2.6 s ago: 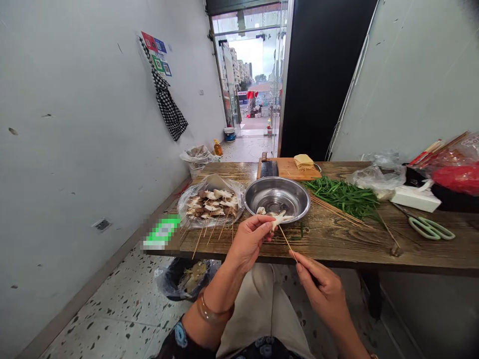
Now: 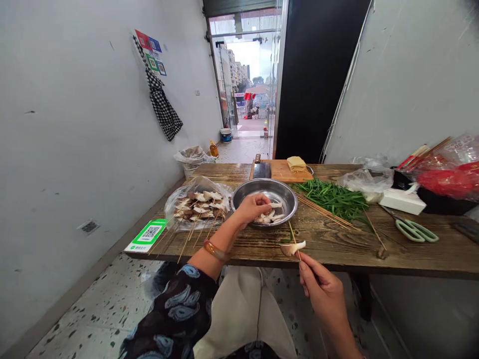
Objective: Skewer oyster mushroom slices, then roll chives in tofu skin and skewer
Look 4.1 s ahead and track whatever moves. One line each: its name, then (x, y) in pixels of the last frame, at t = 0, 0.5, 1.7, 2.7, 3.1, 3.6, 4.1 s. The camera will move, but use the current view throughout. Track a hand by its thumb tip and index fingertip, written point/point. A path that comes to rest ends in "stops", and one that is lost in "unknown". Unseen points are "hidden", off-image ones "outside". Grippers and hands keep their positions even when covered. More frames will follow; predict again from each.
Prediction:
bamboo skewer: (298, 251) (284, 252) (278, 253) (280, 254) (282, 254) (299, 249) (301, 248)
large brown-capped oyster mushroom slice: (293, 247) (279, 248) (274, 251) (278, 247) (280, 250) (297, 251) (298, 254)
brown-capped oyster mushroom slice: (274, 205) (274, 215) (268, 221) (278, 236) (280, 238) (303, 244) (305, 245)
left hand: (275, 207)/(272, 207) (273, 217)/(271, 217) (263, 224)/(266, 222) (273, 239)/(274, 242) (278, 239)/(279, 247) (272, 212)/(275, 217) (270, 216)/(270, 212)
right hand: (300, 264)/(296, 255) (287, 265)/(281, 254) (281, 267)/(277, 257) (282, 263)/(278, 254) (284, 264)/(279, 260) (299, 259)/(295, 257) (304, 260)/(298, 259)

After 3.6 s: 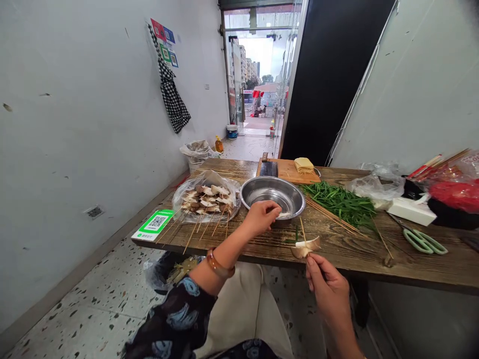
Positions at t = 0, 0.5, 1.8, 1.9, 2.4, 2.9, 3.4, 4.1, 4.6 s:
bamboo skewer: (307, 249) (308, 248) (295, 252) (294, 252) (289, 255) (284, 256) (282, 257) (280, 258) (278, 258)
large brown-capped oyster mushroom slice: (304, 251) (305, 254) (292, 257) (291, 257) (286, 260) (280, 262) (279, 262) (275, 261) (272, 258)
brown-capped oyster mushroom slice: (311, 244) (312, 245) (298, 249) (298, 248) (293, 251) (287, 253) (285, 254) (282, 252) (279, 251)
brown and white oyster mushroom slice: hidden hidden (285, 215) (283, 218) (273, 222) (269, 223) (269, 227) (276, 245) (274, 243)
left hand: (282, 210)/(284, 216) (276, 214)/(276, 210) (285, 210)/(285, 203) (285, 215)/(286, 209) (274, 224)/(275, 222) (268, 221)/(270, 223) (268, 225)/(270, 227) (275, 240)/(275, 247) (277, 239)/(277, 243)
right hand: (307, 259)/(302, 257) (311, 261)/(304, 259) (299, 265)/(293, 262) (298, 265)/(292, 262) (292, 267)/(287, 264) (286, 269)/(281, 265) (286, 269)/(281, 266) (283, 268)/(277, 268) (281, 269)/(275, 264)

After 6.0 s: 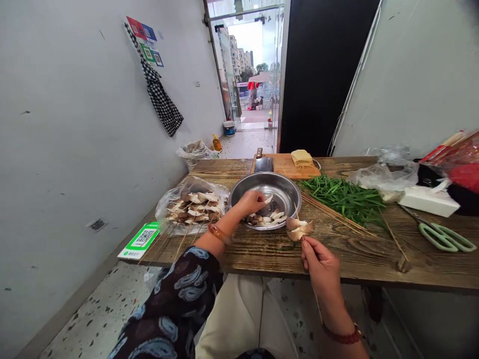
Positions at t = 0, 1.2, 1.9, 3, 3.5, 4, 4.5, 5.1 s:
bamboo skewer: (302, 234) (298, 184) (288, 192) (284, 199) (286, 199) (295, 188) (296, 188) (284, 199)
large brown-capped oyster mushroom slice: (299, 234) (297, 184) (286, 198) (281, 204) (281, 203) (291, 189) (291, 189) (281, 203)
brown-capped oyster mushroom slice: (304, 228) (298, 178) (290, 189) (283, 195) (284, 194) (295, 182) (296, 182) (284, 194)
brown and white oyster mushroom slice: (295, 224) (292, 178) (280, 192) (275, 197) (274, 197) (286, 184) (286, 184) (275, 199)
slender oyster mushroom slice: (268, 200) (260, 190) (262, 173) (265, 175) (271, 178) (290, 176) (291, 176) (277, 189)
left hand: (265, 205)/(266, 207) (254, 191)/(258, 188) (261, 175)/(260, 175) (262, 178)/(259, 181) (268, 182)/(267, 186) (274, 190)/(276, 192) (270, 216)/(270, 216) (265, 183)/(261, 187)
right hand: (304, 242)/(299, 239) (297, 190)/(297, 189) (292, 199)/(288, 200) (290, 203)/(284, 205) (290, 204)/(284, 206) (297, 193)/(293, 193) (297, 192)/(294, 192) (290, 204)/(284, 206)

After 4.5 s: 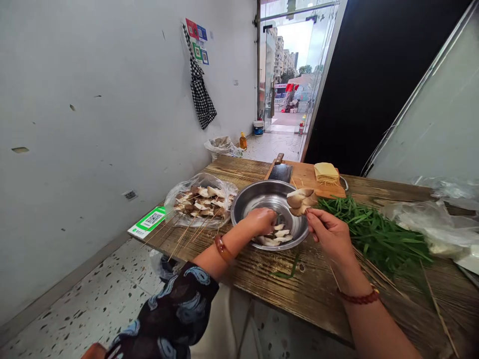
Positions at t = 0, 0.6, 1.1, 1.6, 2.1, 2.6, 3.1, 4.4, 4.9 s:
bamboo skewer: (306, 209) (290, 219) (290, 219) (290, 219) (291, 220) (306, 211) (306, 210) (293, 219) (293, 219)
large brown-capped oyster mushroom slice: (300, 209) (285, 222) (285, 223) (285, 223) (287, 223) (301, 210) (301, 210) (288, 221) (288, 221)
brown-capped oyster mushroom slice: (308, 202) (290, 213) (291, 213) (291, 213) (292, 214) (309, 202) (308, 202) (294, 212) (294, 212)
brown and white oyster mushroom slice: (296, 201) (279, 216) (279, 216) (279, 216) (281, 216) (296, 202) (295, 202) (281, 214) (281, 214)
slender oyster mushroom slice: (303, 193) (283, 206) (284, 206) (284, 206) (287, 205) (305, 194) (305, 193) (288, 204) (289, 204)
thin oyster mushroom slice: hidden (268, 189) (268, 189) (267, 191) (279, 203) (299, 188) (298, 189) (281, 201) (280, 201)
left hand: (272, 230)/(272, 231) (271, 196)/(266, 198) (268, 196)/(265, 199) (266, 198)/(264, 201) (273, 207)/(275, 209) (277, 209)/(279, 211) (282, 230)/(282, 232) (271, 185)/(269, 191) (273, 189)/(271, 194)
right hand: (307, 215)/(303, 213) (294, 227)/(288, 226) (294, 226)/(288, 226) (294, 226)/(288, 225) (295, 226)/(289, 226) (308, 215)/(303, 213) (308, 216)/(303, 213) (296, 226)/(290, 224) (296, 226)/(290, 225)

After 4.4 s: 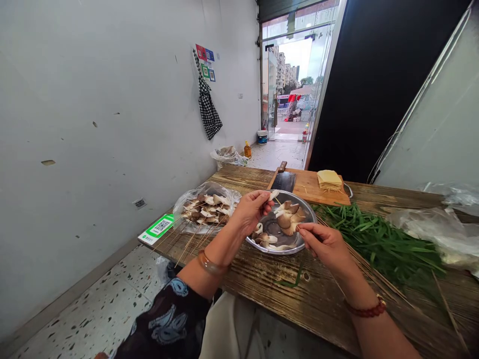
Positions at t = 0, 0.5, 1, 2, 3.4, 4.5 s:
bamboo skewer: (296, 225) (296, 226) (298, 226) (298, 223) (312, 215) (309, 215)
large brown-capped oyster mushroom slice: (291, 227) (291, 228) (292, 228) (291, 223) (306, 215) (303, 214)
brown-capped oyster mushroom slice: (297, 218) (297, 219) (298, 218) (298, 215) (315, 207) (312, 207)
brown and white oyster mushroom slice: (284, 220) (284, 221) (285, 222) (285, 217) (302, 207) (299, 207)
slender oyster mushroom slice: (291, 210) (292, 211) (293, 209) (294, 206) (310, 200) (307, 199)
thin oyster mushroom slice: (284, 207) (283, 208) (288, 208) (289, 204) (307, 196) (302, 196)
small pale oyster mushroom slice: (274, 194) (276, 198) (281, 207) (283, 201) (300, 194) (295, 195)
left hand: (274, 192)/(272, 198) (276, 196)/(274, 201) (282, 203)/(279, 210) (291, 199)/(289, 205) (271, 209)/(275, 212) (275, 201)/(275, 198)
right hand: (299, 232)/(293, 231) (299, 232)/(293, 231) (299, 231)/(294, 231) (301, 230)/(294, 226) (312, 220)/(309, 217) (311, 220)/(306, 218)

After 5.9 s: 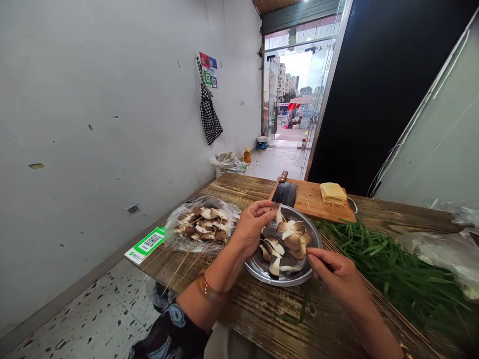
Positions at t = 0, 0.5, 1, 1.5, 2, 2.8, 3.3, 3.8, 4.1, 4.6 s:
brown-capped oyster mushroom slice: (305, 240) (303, 243) (303, 242) (304, 241) (305, 240) (306, 239) (307, 241) (308, 240) (312, 237) (316, 238)
brown and white oyster mushroom slice: (293, 241) (289, 245) (289, 244) (290, 243) (291, 242) (292, 240) (294, 242) (295, 242) (299, 237) (303, 238)
slender oyster mushroom slice: (298, 230) (295, 232) (296, 232) (297, 231) (299, 230) (300, 230) (303, 232) (304, 232) (307, 228) (311, 227)
thin oyster mushroom slice: (290, 226) (287, 229) (287, 229) (288, 228) (290, 227) (295, 227) (297, 228) (297, 228) (301, 225) (305, 224)
small pale oyster mushroom slice: (284, 226) (281, 229) (281, 229) (282, 228) (284, 227) hidden hidden (291, 228) (295, 225) (298, 224)
long white oyster mushroom slice: (279, 214) (276, 215) (279, 211) (280, 211) (289, 215) (295, 217) (298, 220) (297, 221) (302, 219) (304, 217)
left hand: (278, 213)/(273, 205) (280, 210)/(278, 204) (281, 217)/(277, 211) (275, 219)/(274, 219) (279, 222)/(285, 224) (295, 218)/(297, 224) (299, 223)/(300, 228) (289, 217)/(293, 222) (266, 216)/(269, 219) (259, 235)/(264, 232)
right hand: (308, 257)/(300, 254) (307, 259)/(299, 256) (308, 258)/(299, 255) (308, 258)/(300, 254) (308, 257)/(301, 255) (309, 255)/(301, 252) (309, 255)/(300, 255) (310, 253)/(303, 255) (314, 250)/(308, 250) (314, 250)/(310, 250)

